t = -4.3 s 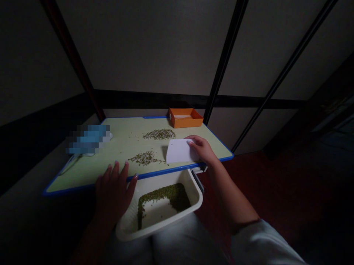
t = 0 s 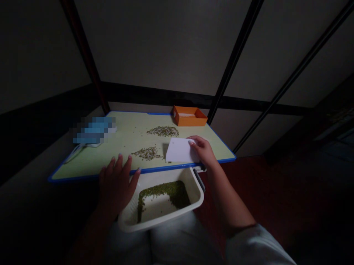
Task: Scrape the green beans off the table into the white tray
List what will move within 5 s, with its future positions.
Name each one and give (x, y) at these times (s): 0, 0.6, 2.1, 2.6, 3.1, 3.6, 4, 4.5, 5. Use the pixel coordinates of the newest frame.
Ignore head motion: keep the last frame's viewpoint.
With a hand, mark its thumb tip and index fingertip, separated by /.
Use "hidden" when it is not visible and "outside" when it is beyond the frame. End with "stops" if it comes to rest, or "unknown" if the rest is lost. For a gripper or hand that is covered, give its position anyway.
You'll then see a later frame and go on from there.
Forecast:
white plastic scraper: (182, 150) (182, 150) (172, 156) (176, 165) (176, 165) (174, 170) (174, 169) (180, 165) (180, 163)
left hand: (136, 170)/(130, 159) (136, 170)/(130, 159) (136, 169)/(129, 158) (130, 174)/(126, 160) (130, 172)/(124, 160) (129, 175)/(127, 162) (130, 172)/(128, 161) (133, 171)/(126, 160) (130, 173)/(127, 160)
right hand: (189, 142)/(187, 140) (191, 143)/(190, 141) (183, 165)/(175, 158) (187, 176)/(179, 170) (187, 176)/(177, 169) (187, 180)/(176, 173) (186, 181)/(175, 170) (189, 176)/(181, 167) (189, 172)/(181, 166)

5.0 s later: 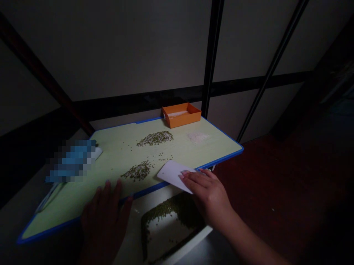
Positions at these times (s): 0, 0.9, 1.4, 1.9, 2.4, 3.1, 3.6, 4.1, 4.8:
white plastic scraper: (178, 176) (194, 148) (181, 148) (190, 152) (191, 155) (183, 158) (177, 164) (171, 187) (168, 177)
right hand: (191, 185)/(180, 179) (205, 157)/(196, 149) (191, 148)/(186, 150) (197, 151)/(196, 155) (199, 153)/(197, 157) (192, 156)/(190, 161) (186, 162)/(185, 167) (185, 182)/(176, 184) (182, 186)/(172, 180)

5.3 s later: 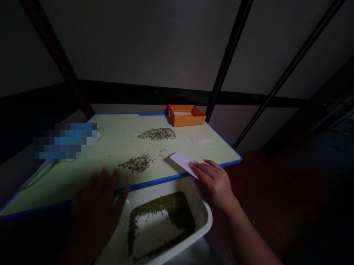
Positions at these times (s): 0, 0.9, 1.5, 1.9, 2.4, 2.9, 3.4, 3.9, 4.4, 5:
white plastic scraper: (186, 163) (187, 159) (185, 173) (192, 163) (184, 185) (184, 170) (181, 163) (172, 170) (177, 166) (186, 154)
right hand: (195, 176)/(188, 169) (198, 165)/(190, 162) (198, 180)/(189, 178) (205, 170)/(196, 169) (199, 190)/(188, 189) (197, 170)/(191, 163) (189, 151)/(187, 149) (183, 180)/(176, 181) (188, 177)/(178, 176) (197, 163)/(189, 159)

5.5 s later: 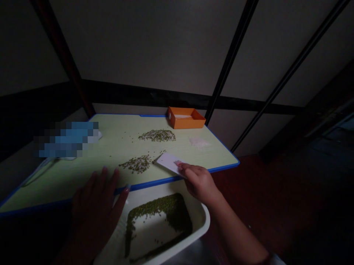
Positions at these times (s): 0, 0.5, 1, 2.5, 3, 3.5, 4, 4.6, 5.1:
white plastic scraper: (173, 164) (187, 152) (170, 168) (178, 159) (193, 145) (180, 145) (169, 153) (182, 155) (183, 160)
right hand: (186, 175)/(175, 173) (197, 161)/(190, 158) (183, 176)/(174, 176) (188, 168)/(182, 167) (198, 154)/(193, 150) (187, 149)/(186, 151) (178, 156)/(179, 159) (193, 158)/(194, 162) (194, 162)/(195, 165)

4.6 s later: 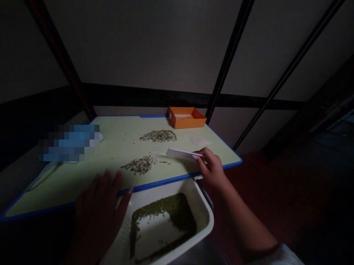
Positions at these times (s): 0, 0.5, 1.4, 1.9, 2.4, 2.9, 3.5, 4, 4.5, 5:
white plastic scraper: (184, 155) (184, 160) (185, 159) (183, 157) (185, 154) (181, 150) (183, 159) (181, 156) (178, 160) (182, 161)
left hand: (124, 192)/(119, 175) (126, 191)/(119, 175) (126, 191)/(119, 175) (125, 192)/(120, 175) (125, 192)/(122, 174) (126, 192)/(121, 174) (126, 192)/(122, 174) (126, 192)/(121, 175) (126, 191)/(121, 174) (91, 171)/(84, 156)
right hand: (195, 157)/(196, 161) (196, 161)/(197, 165) (196, 161)/(197, 165) (195, 161)/(195, 164) (196, 156)/(197, 160) (191, 151)/(194, 156) (195, 157)/(198, 162) (192, 154)/(195, 159) (191, 159)/(191, 163) (191, 162)/(190, 163)

